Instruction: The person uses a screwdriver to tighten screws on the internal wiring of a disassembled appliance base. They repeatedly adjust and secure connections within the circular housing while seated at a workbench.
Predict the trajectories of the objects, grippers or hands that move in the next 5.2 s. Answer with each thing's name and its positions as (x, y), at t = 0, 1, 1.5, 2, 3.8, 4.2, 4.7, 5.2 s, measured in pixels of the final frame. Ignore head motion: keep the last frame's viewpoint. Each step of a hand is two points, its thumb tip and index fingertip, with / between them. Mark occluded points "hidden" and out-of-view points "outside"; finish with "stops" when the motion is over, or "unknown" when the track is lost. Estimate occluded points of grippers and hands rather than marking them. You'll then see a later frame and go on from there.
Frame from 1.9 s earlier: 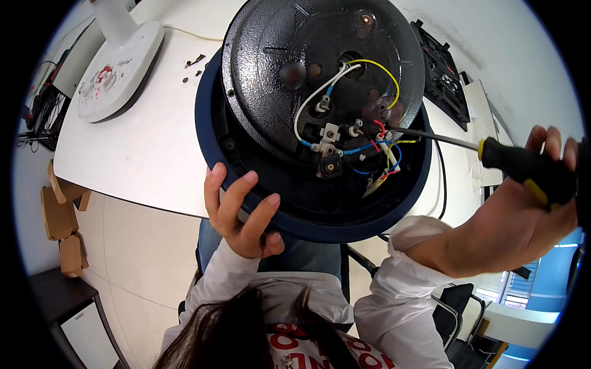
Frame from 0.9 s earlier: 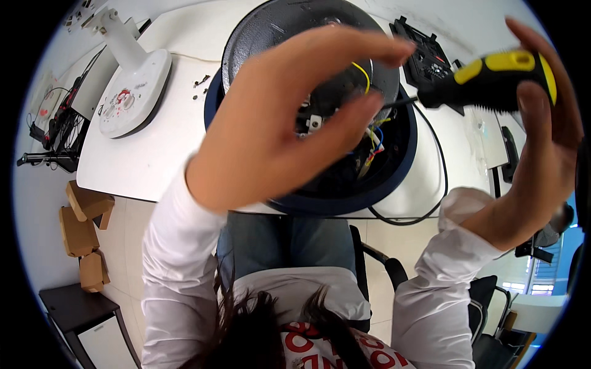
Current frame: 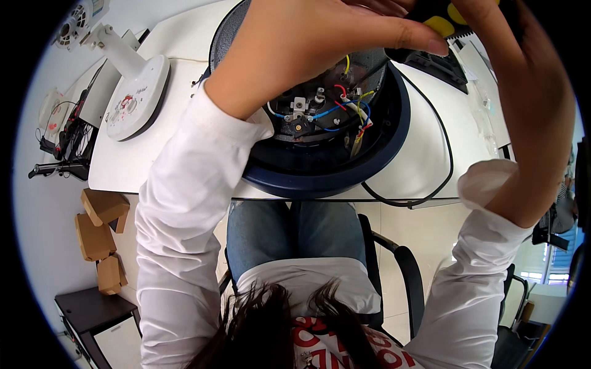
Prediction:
black and yellow screwdriver: (434, 20) (442, 38) (423, 30) (425, 31) (435, 49) (429, 45) (429, 50) (426, 43)
left hand: (423, 45)/outside (466, 82)/(463, 39) (456, 80)/(453, 15) (450, 96)/(446, 35) (430, 98)/(451, 70) (457, 108)/(464, 63) (435, 106)/(448, 69) (437, 92)/(437, 36)

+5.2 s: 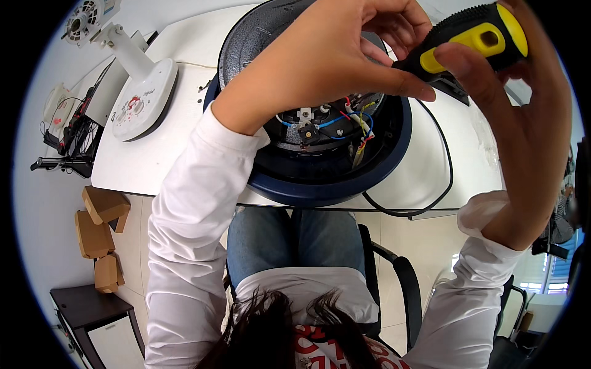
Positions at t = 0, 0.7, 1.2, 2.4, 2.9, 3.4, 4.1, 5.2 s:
black and yellow screwdriver: (428, 57) (420, 58) (421, 54) (425, 53) (423, 57) (427, 56) (414, 54) (425, 61)
left hand: (438, 104)/(440, 50) (418, 103)/(427, 67) (434, 96)/(429, 51) (434, 101)/(443, 59) (442, 108)/(450, 43) (439, 109)/(453, 65) (420, 95)/(426, 51) (417, 105)/(439, 58)

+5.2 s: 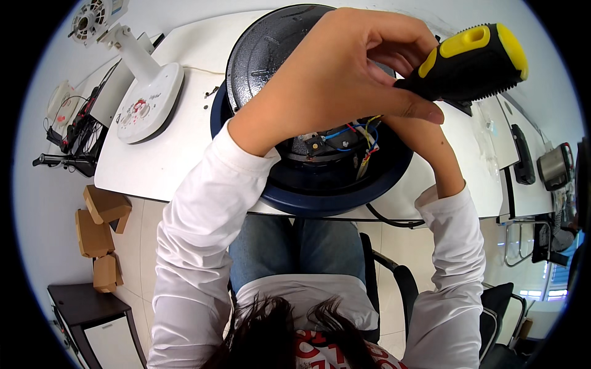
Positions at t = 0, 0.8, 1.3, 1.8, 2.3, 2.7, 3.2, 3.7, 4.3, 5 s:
black and yellow screwdriver: (430, 77) (430, 73) (434, 57) (436, 52) (327, 23) (281, 62) (256, 94) (273, 86) (227, 115) (232, 101)
small metal bracket with screw: hidden hidden hidden (373, 109) (378, 107) (377, 109) (375, 109) (380, 109) (379, 118) (379, 90)
left hand: (421, 121)/(444, 75) (436, 124)/(447, 73) (444, 110)/(445, 53) (441, 99)/(447, 46) (371, 61)/(354, 4) (321, 88)/(294, 31) (278, 112)/(242, 61) (281, 106)/(262, 40) (204, 136)/(196, 88) (203, 113)/(209, 77)
right hand: (377, 104)/(371, 84) (381, 108)/(372, 88) (372, 106)/(372, 90) (378, 114)/(369, 93) (382, 117)/(382, 102) (383, 122)/(380, 105) (379, 121)/(377, 105) (384, 119)/(381, 103) (382, 123)/(381, 104) (385, 104)/(385, 86)

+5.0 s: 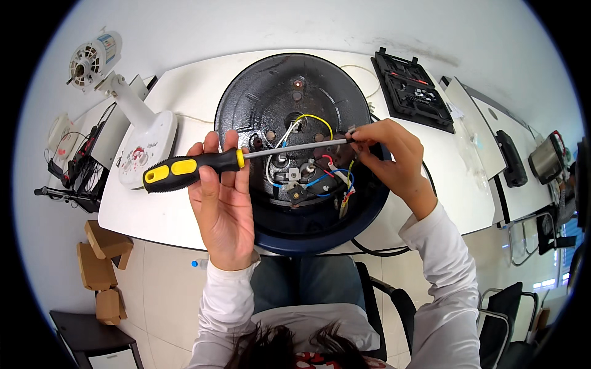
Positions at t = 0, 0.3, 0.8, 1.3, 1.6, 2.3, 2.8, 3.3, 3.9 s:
black and yellow screwdriver: (220, 162) (220, 159) (218, 160) (200, 184) (202, 183) (147, 232) (136, 264) (130, 285) (135, 280)
small metal bracket with screw: (351, 135) (345, 132) (354, 128) (357, 146) (360, 144) (347, 171) (192, 237) (188, 180) (192, 166)
left hand: (196, 176)/(198, 140) (199, 168)/(202, 140) (194, 169)/(198, 140) (165, 204)/(177, 166) (154, 204)/(169, 148) (111, 229)/(123, 196) (142, 257)/(145, 239) (124, 274)/(125, 264) (128, 269)/(130, 258)
right hand: (358, 146)/(355, 131) (359, 153)/(348, 126) (365, 156)/(355, 122) (363, 158)/(365, 141) (363, 155)/(366, 145) (355, 180)/(355, 166) (200, 239)/(187, 229) (191, 181)/(186, 177) (197, 167)/(191, 160)

